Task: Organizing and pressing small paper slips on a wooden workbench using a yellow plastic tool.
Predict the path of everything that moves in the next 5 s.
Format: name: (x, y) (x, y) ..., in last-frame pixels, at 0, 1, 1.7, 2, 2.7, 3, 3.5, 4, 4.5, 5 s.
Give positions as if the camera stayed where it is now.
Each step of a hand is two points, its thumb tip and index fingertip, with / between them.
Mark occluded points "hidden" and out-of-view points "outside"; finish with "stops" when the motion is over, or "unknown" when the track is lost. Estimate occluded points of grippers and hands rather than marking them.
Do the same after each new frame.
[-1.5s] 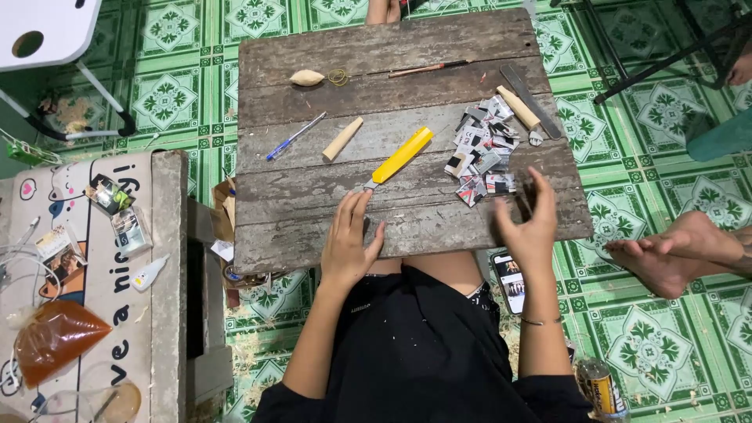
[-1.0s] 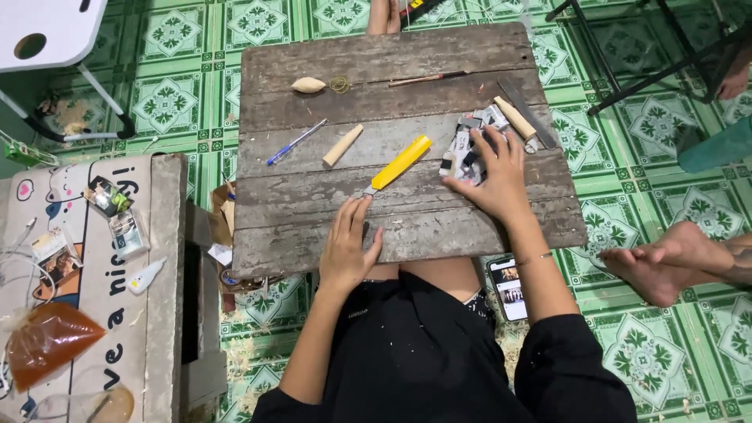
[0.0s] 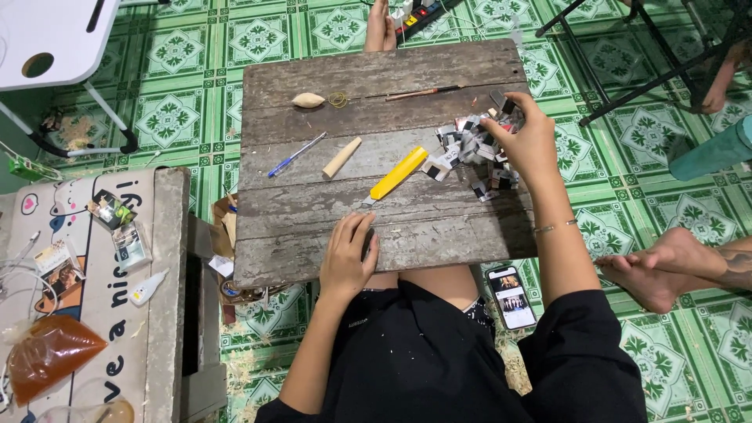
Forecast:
tapered wooden peg: (342, 157) (342, 157) (342, 157) (342, 157) (342, 157) (345, 144) (360, 154) (369, 159) stops
left hand: (374, 238)/(372, 214) (370, 239)/(368, 214) (370, 235)/(366, 213) (371, 233)/(368, 208) (347, 164)/(331, 148) (345, 158)/(338, 141) (367, 165)/(371, 154) (384, 167)/(371, 173) stops
right hand: (482, 125)/(505, 97) (561, 282)/(565, 275) (490, 296)/(512, 268) (502, 290)/(541, 267) (389, 194)/(373, 165) (383, 180)/(377, 159) (395, 173)/(396, 149) (391, 177)/(391, 154) stops

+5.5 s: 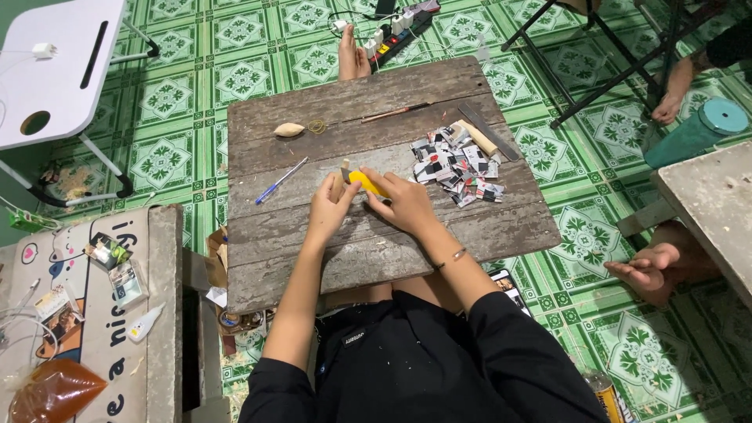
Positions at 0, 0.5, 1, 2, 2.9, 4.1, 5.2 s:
yellow utility knife: (368, 184) (369, 184) (388, 167) (420, 83) (371, 181) stops
tapered wooden peg: (340, 182) (339, 186) (332, 180) (324, 181) (335, 187) (340, 184) (343, 184)
left hand: (362, 180)/(351, 191) (359, 181)/(344, 201) (349, 178)/(345, 172) (321, 170)/(333, 173) (329, 178)/(341, 167) (356, 183)/(352, 176) (362, 184)/(354, 172)
right hand: (368, 194)/(361, 170) (368, 194)/(363, 171) (383, 174)/(388, 152) (411, 97)/(424, 78) (375, 175)/(383, 180) (379, 171)/(386, 187) (379, 171)/(389, 190)

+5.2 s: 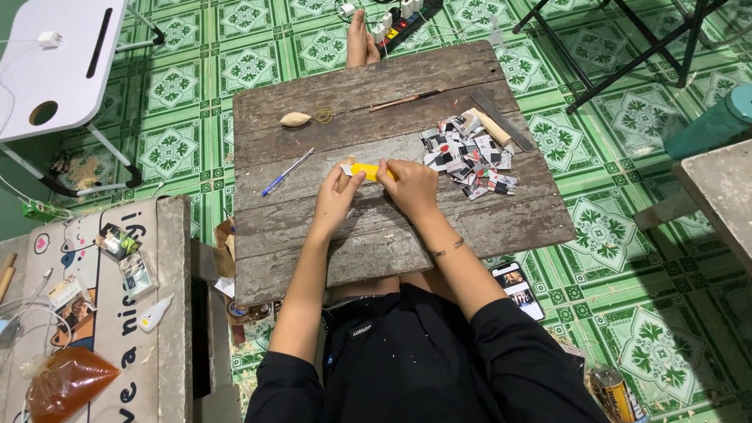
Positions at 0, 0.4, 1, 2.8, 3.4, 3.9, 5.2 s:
tapered wooden peg: (345, 174) (344, 174) (340, 174) (331, 173) stops
pile of small paper slips: (468, 155) (468, 155) (468, 155) (468, 155) (463, 157) (458, 143) (451, 143)
left hand: (365, 174)/(357, 161) (365, 175)/(355, 161) (361, 168)/(357, 171) (355, 172)/(343, 182) (343, 164)/(337, 173) stops
right hand: (382, 161)/(392, 180) (382, 160)/(392, 180) (381, 156)/(393, 170) (345, 395)/(333, 397) (423, 184)/(472, 123) (436, 163)/(459, 131) (445, 163)/(460, 130)

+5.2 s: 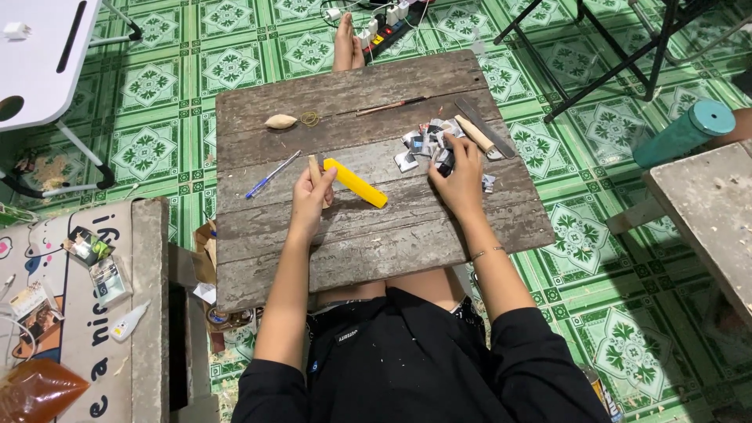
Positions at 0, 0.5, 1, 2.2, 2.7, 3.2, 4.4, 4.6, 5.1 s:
right hand: (430, 167)/(445, 135) (464, 148)/(472, 122) (473, 146)/(469, 126) (477, 163)/(474, 150) (495, 164)/(492, 150) (493, 164)/(492, 149) (421, 162)/(442, 140) (411, 160)/(427, 143) (396, 179)/(394, 174)

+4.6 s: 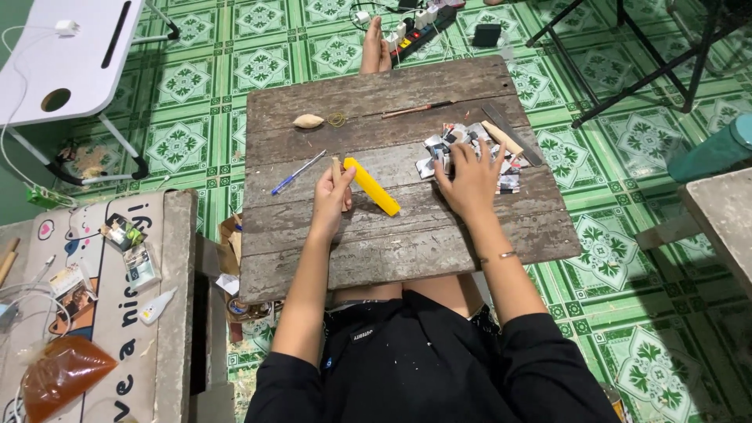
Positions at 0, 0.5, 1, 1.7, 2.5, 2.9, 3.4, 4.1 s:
yellow utility knife: (371, 186) (369, 187) (375, 191) (377, 189) (391, 199) (391, 198) (391, 198) (417, 193)
tapered wooden peg: (336, 174) (334, 175) (340, 179) (353, 178) (365, 187) (364, 187) (364, 186) hidden
left hand: (352, 169)/(351, 170) (349, 169)/(347, 170) (357, 172)/(354, 173) (370, 182)/(371, 172) (387, 196)/(381, 185) (384, 193)/(378, 183) (386, 192)/(380, 180) (380, 189)/(377, 189)
right hand: (432, 163)/(449, 147) (416, 181)/(414, 177) (398, 194)/(395, 171) (377, 196)/(381, 182) (388, 207)/(393, 192) (389, 207)/(395, 189) (389, 208)/(395, 191) (415, 203)/(426, 188)

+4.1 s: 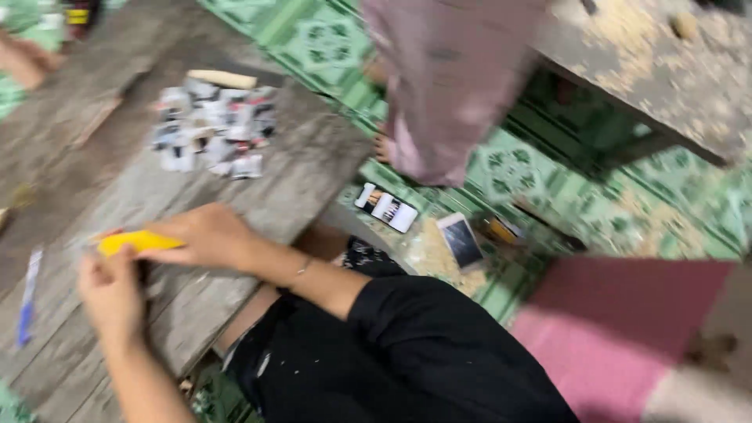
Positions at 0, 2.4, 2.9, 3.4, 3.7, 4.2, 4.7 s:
yellow utility knife: (139, 242) (119, 234) (120, 234) (111, 233) (137, 233) (124, 226) (134, 228)
tapered wooden peg: hidden hidden hidden (62, 262) (84, 257) (76, 253) (86, 257)
left hand: (124, 253)/(120, 256) (75, 253)/(82, 251) (75, 251)/(82, 251) (80, 251)/(69, 245) (103, 250)/(97, 245) (92, 243)/(90, 238) (104, 245)/(104, 236)

